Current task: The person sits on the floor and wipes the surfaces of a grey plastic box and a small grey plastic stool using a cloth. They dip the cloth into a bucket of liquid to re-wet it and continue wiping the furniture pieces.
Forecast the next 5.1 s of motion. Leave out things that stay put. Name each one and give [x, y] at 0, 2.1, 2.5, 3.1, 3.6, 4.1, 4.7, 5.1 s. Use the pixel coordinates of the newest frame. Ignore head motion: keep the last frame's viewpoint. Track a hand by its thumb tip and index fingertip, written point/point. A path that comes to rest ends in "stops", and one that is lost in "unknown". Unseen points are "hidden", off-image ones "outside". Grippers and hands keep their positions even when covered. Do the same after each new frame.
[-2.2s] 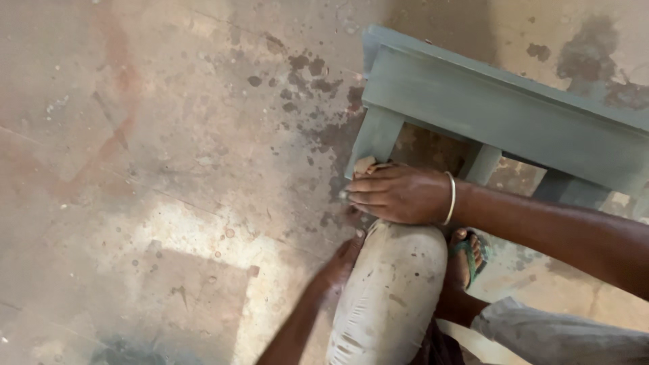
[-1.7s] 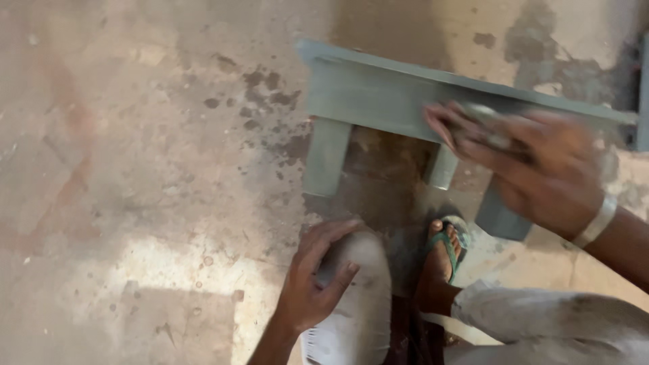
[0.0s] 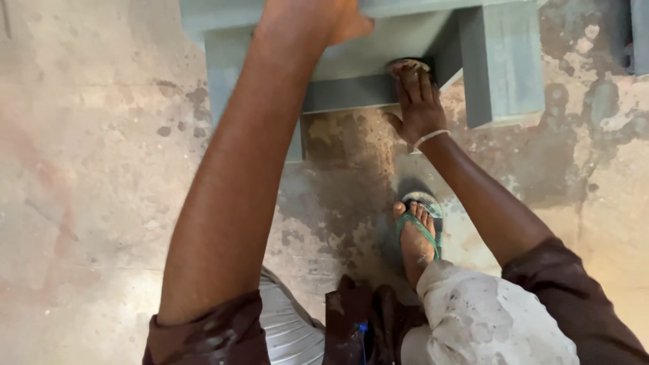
small grey plastic stool: hidden hidden [375, 33] [395, 120] [397, 101] [404, 99] outside outside
stained crumpled cloth: [409, 69] [322, 127] [379, 158] [521, 67] [248, 150] [614, 57] [555, 88] [459, 34]
right hand: [388, 116]/[400, 75] [319, 114]/[305, 111] [402, 147]/[387, 123] [592, 53]/outside [300, 222]/[255, 167] outside/[623, 40] [558, 62]/[537, 58] [459, 17]/[450, 12]

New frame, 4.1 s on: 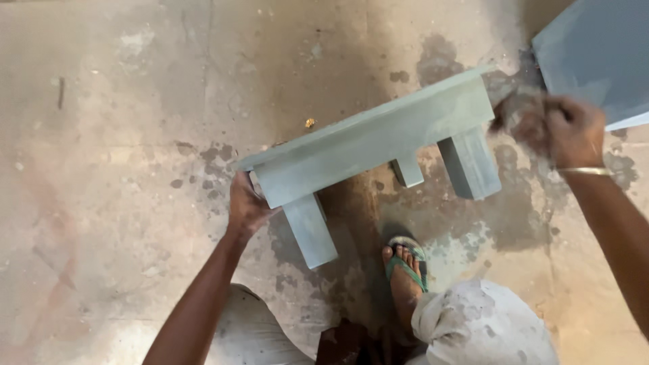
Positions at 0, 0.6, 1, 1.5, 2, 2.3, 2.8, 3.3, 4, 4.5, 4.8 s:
small grey plastic stool: [375, 147] [376, 66] [318, 2] [331, 19] [324, 24] outside [303, 3] [305, 5] [316, 21] [310, 13] [306, 11]
stained crumpled cloth: [522, 117] [492, 141] [417, 104] [386, 26] outside outside outside [225, 38] [227, 37] outside outside
left hand: [293, 194]/[264, 156] [324, 68]/outside [309, 36]/outside [370, 22]/outside [365, 22]/outside outside outside/[193, 16] outside/[188, 10] [200, 13]/[192, 3] outside/[192, 8] outside/[187, 8]
right hand: [542, 109]/[526, 106] [489, 122]/[477, 120] [415, 92]/[409, 89] [422, 44]/[402, 33] [430, 15]/outside [329, 69]/[305, 7] [355, 39]/outside [241, 81]/[207, 56] [228, 94]/[215, 56] [398, 17]/outside outside

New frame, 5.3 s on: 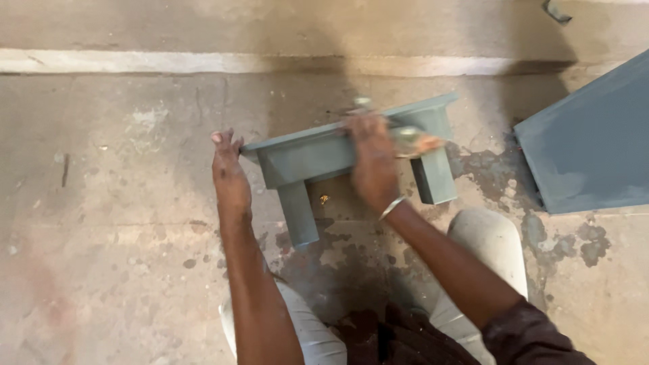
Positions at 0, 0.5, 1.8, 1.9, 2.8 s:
small grey plastic stool: [350, 157] [360, 149] [358, 156] [359, 152] [364, 152]
stained crumpled cloth: [398, 134] [259, 158] [471, 158] [456, 146] [295, 194]
left hand: [215, 141]/[229, 135] [168, 148]/[195, 125] [269, 131]/[256, 122] [265, 130]/[253, 120] [265, 149]/[262, 128]
right hand: [367, 150]/[357, 114] [258, 189]/[244, 178] [478, 150]/[470, 141] [454, 154]/[452, 139] [305, 196]/[301, 186]

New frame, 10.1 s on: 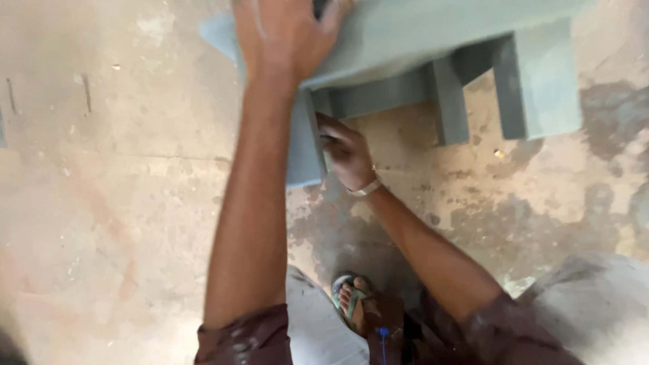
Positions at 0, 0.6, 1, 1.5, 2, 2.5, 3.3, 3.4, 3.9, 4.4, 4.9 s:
small grey plastic stool: [406, 56] [403, 139] [405, 107] [404, 116] [367, 157] [343, 141] [345, 141] [344, 146] [344, 146] [328, 155] [329, 156]
stained crumpled cloth: [327, 140] [410, 141] [417, 114] [547, 216] [552, 149] [468, 162] [480, 216] [501, 153] [241, 158] [430, 94] [382, 99]
left hand: [342, 9]/[313, 2] [268, 100]/[247, 63] [298, 173]/[242, 114] [305, 157]/[263, 108] [370, 142]/[316, 42] [418, 126]/[439, 45] [440, 84]/[438, 15] [390, 67]/[382, 17] [133, 124]/[147, 109] [110, 129]/[160, 107] [120, 105]/[177, 129]
right hand: [323, 147]/[315, 131] [405, 157]/[390, 134] [438, 126]/[403, 116] [535, 180]/[562, 155] [556, 136]/[551, 116] [487, 180]/[468, 167] [502, 206]/[473, 185] [519, 172]/[499, 140] [225, 227]/[203, 171] [394, 152]/[374, 108] [388, 120]/[351, 114]

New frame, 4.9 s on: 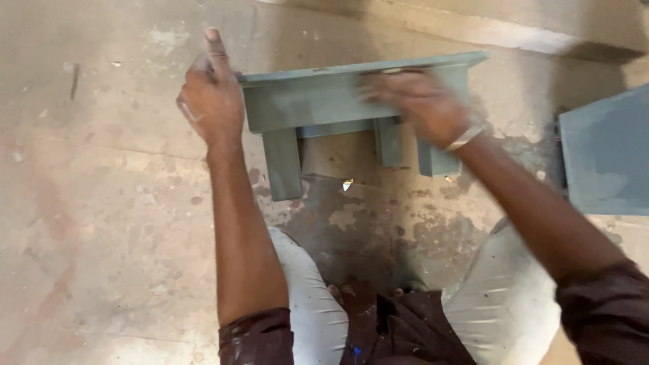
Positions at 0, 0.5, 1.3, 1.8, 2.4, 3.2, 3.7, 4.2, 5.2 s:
stained crumpled cloth: [393, 83] [460, 67] [324, 84] [306, 120] [269, 163] [441, 110] [441, 89] [320, 97] [314, 125]
left hand: [214, 35]/[232, 78] [209, 28]/[227, 72] [167, 51]/[187, 43] [260, 57]/[236, 41] [230, 54]/[234, 45] [251, 49]/[219, 45] [247, 54]/[224, 46] [236, 53]/[235, 62] unknown
right hand: [395, 100]/[369, 92] [464, 78]/[458, 45] [327, 93]/[309, 85] [318, 135]/[295, 114] [290, 175]/[265, 159] [484, 94]/[480, 96] [417, 147]/[420, 95] [320, 145]/[303, 115] [314, 130]/[305, 122]

